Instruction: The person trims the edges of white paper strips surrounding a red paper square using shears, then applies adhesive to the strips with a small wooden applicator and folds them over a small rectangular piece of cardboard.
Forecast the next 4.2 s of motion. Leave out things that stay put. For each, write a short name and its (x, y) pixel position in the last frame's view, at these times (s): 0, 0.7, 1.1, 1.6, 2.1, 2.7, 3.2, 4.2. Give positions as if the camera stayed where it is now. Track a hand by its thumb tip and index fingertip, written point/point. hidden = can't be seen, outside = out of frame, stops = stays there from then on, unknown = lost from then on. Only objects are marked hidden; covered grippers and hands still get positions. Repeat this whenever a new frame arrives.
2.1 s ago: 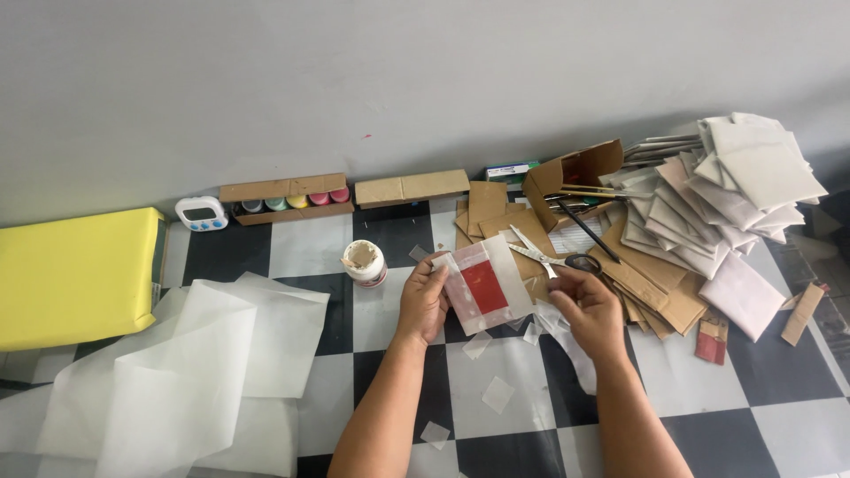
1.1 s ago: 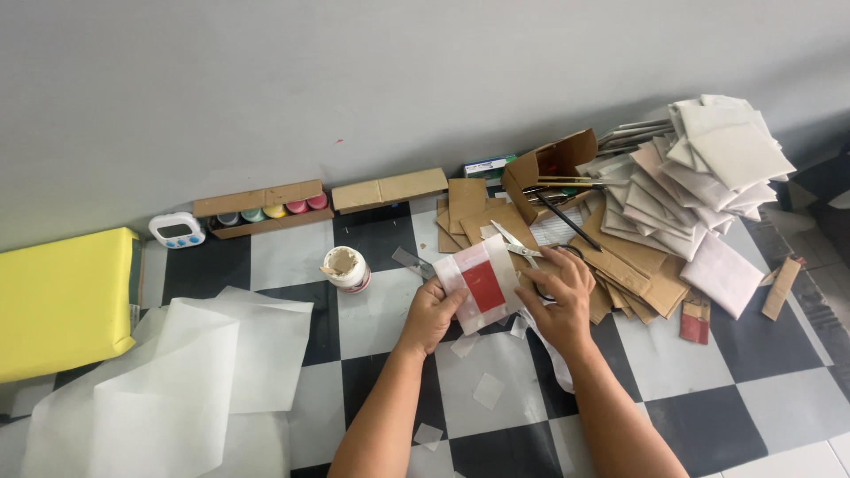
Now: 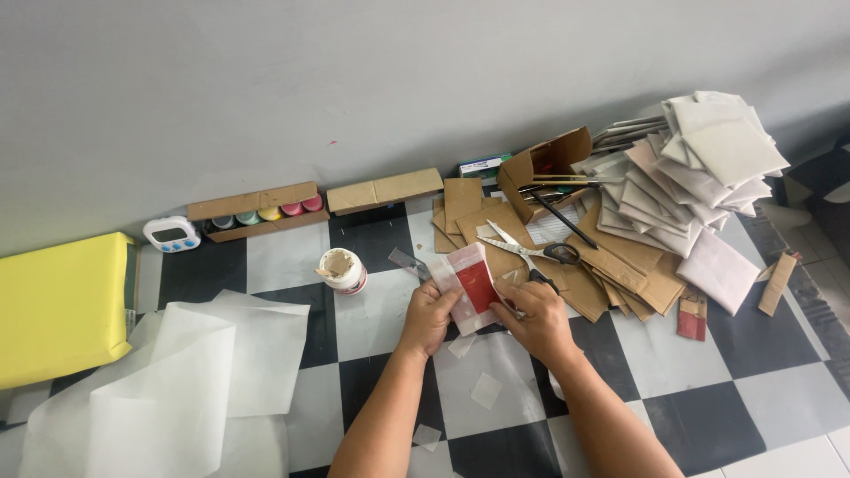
red cardboard piece wrapped in white paper: (474, 285) (477, 296) (475, 300) (487, 311) (507, 254) (480, 274) (480, 277) (476, 270)
left hand: (469, 282)/(468, 280) (479, 295)/(475, 298) (491, 312)/(470, 267) (499, 328)/(482, 270) (491, 292)/(484, 271) (485, 287)/(480, 295) (463, 268)/(459, 290) (444, 269)/(445, 280)
right hand: (492, 302)/(496, 285) (501, 304)/(504, 292) (493, 317)/(497, 314) (500, 302)/(504, 296) (533, 274)/(538, 279) (485, 298)/(496, 296) (480, 296)/(490, 298) (503, 283)/(500, 288)

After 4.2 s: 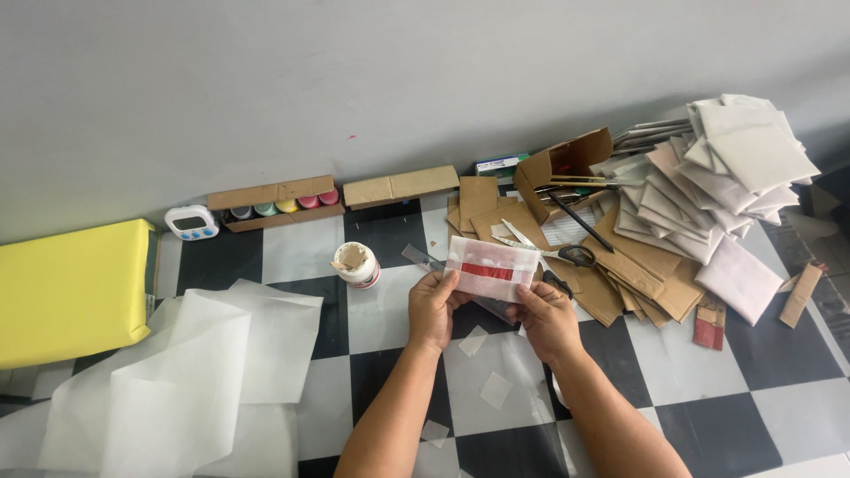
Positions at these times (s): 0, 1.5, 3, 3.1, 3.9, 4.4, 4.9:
red cardboard piece wrapped in white paper: (490, 270) (431, 257) (439, 258) (439, 258) (468, 274) (435, 284) (441, 372)
black-handled scissors: (542, 254) (543, 257) (518, 294) (522, 294) (534, 263) stops
left hand: (458, 267)/(459, 279) (451, 267)/(455, 269) (456, 273)/(457, 275) (456, 274)/(457, 274) (474, 291)/(469, 283) (444, 294)/(445, 287) (378, 341)/(386, 305)
right hand: (516, 284)/(514, 289) (554, 280)/(555, 258) (538, 312)/(527, 289) (537, 309)/(527, 285) (549, 274)/(555, 261) (459, 302)/(466, 303) (453, 350)/(449, 347)

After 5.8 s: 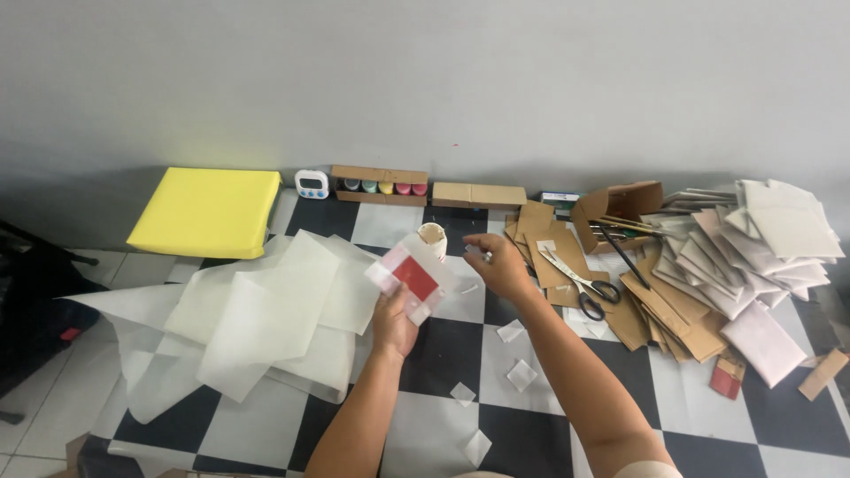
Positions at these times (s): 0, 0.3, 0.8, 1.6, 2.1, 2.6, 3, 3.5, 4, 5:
red cardboard piece wrapped in white paper: (413, 278) (369, 252) (397, 242) (400, 218) (407, 221) (407, 228) (403, 241) (398, 242) (409, 243) (453, 250)
small wooden glue applicator: hidden hidden hidden (445, 243) (454, 239) (467, 240) (468, 246) (461, 250) (495, 247) (543, 253)
white glue jar with red label: (432, 240) (432, 240) (432, 240) (432, 240) (432, 240) (452, 254) (457, 265) (448, 273) (440, 282) (440, 282)
left hand: (406, 277)/(409, 266) (354, 261)/(363, 245) (379, 251)/(394, 237) (381, 226)/(393, 215) (389, 229)/(396, 217) (389, 235)/(397, 224) (387, 246)/(390, 234) (385, 248)/(386, 234) (396, 247)/(396, 230) (442, 255)/(444, 235)
right hand: (466, 256)/(463, 240) (421, 233)/(420, 228) (440, 226)/(435, 226) (452, 237)/(446, 234) (467, 231)/(463, 227) (473, 233)/(471, 230) (474, 240)/(469, 237) (471, 247)/(467, 245) (538, 238)/(534, 234) (579, 247)/(579, 244)

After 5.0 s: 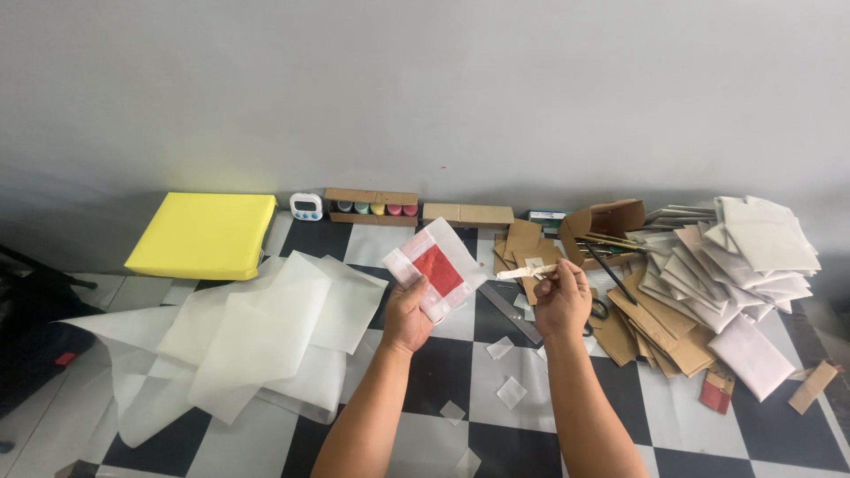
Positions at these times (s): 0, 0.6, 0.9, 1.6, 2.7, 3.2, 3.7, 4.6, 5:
red cardboard piece wrapped in white paper: (437, 270) (487, 321) (491, 326) (492, 328) (479, 352) stops
small wooden glue applicator: (527, 271) (548, 310) (544, 293) (550, 290) (533, 334) (523, 324) stops
left hand: (426, 274)/(429, 254) (486, 323)/(487, 305) (486, 331)/(490, 308) (485, 334)/(489, 311) (493, 371)/(497, 352) (498, 361)/(494, 337) stops
right hand: (562, 264)/(562, 261) (582, 305)/(583, 300) (577, 288)/(579, 286) (583, 286)/(585, 284) (564, 337)/(566, 329) (552, 333)/(551, 326) (549, 331)/(546, 325) (554, 332)/(550, 325) (555, 334)/(551, 326)

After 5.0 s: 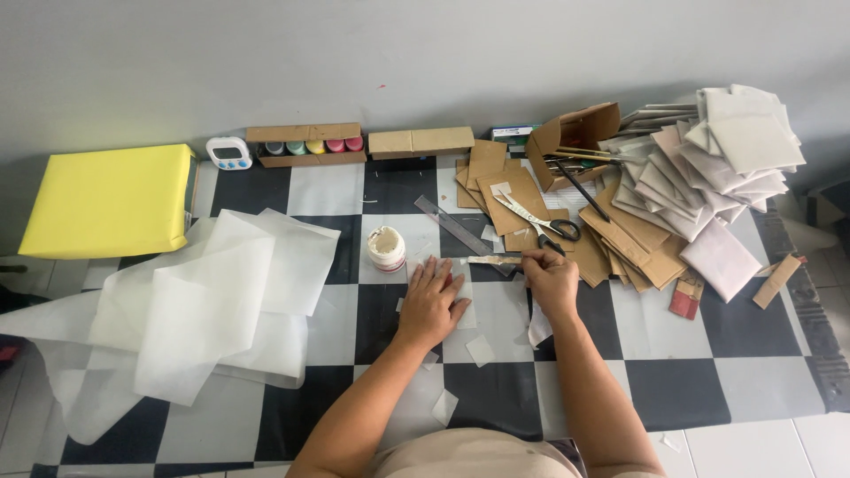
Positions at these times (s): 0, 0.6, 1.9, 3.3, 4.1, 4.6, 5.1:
small wooden glue applicator: (495, 260) (487, 262) (500, 268) (489, 309) (492, 308) (489, 308) (509, 297)
right hand: (527, 264)/(522, 256) (517, 265)/(512, 257) (531, 267)/(527, 260) (516, 307)/(511, 297) (519, 312)/(514, 305) (516, 309)/(509, 303) (539, 304)/(535, 296)

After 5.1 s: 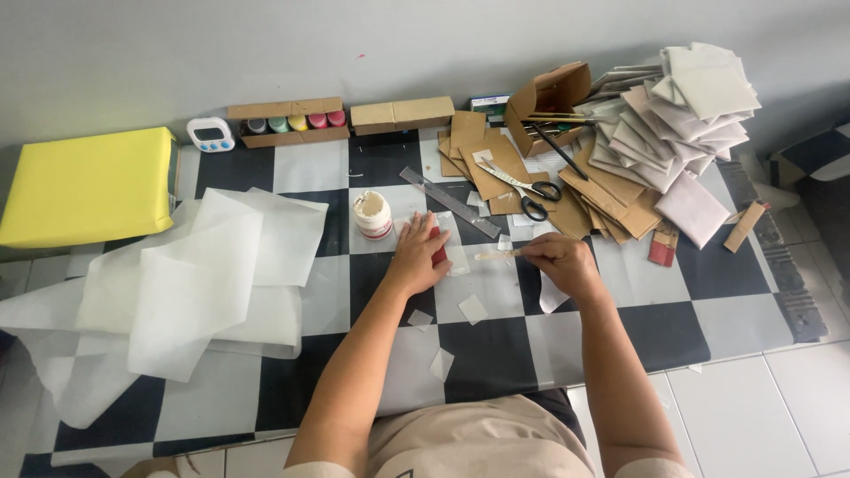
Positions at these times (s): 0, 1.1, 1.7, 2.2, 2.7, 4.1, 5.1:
small wooden glue applicator: (498, 254) (480, 232) (478, 242) stops
left hand: (450, 262)/(450, 233) (449, 264)/(437, 209) (449, 264)/(439, 209) (449, 264)/(439, 210) (450, 264)/(439, 211) (451, 263)/(439, 219) (451, 263)/(440, 219)
right hand: (527, 258)/(523, 249) (509, 231)/(500, 224) (498, 245)/(493, 237) stops

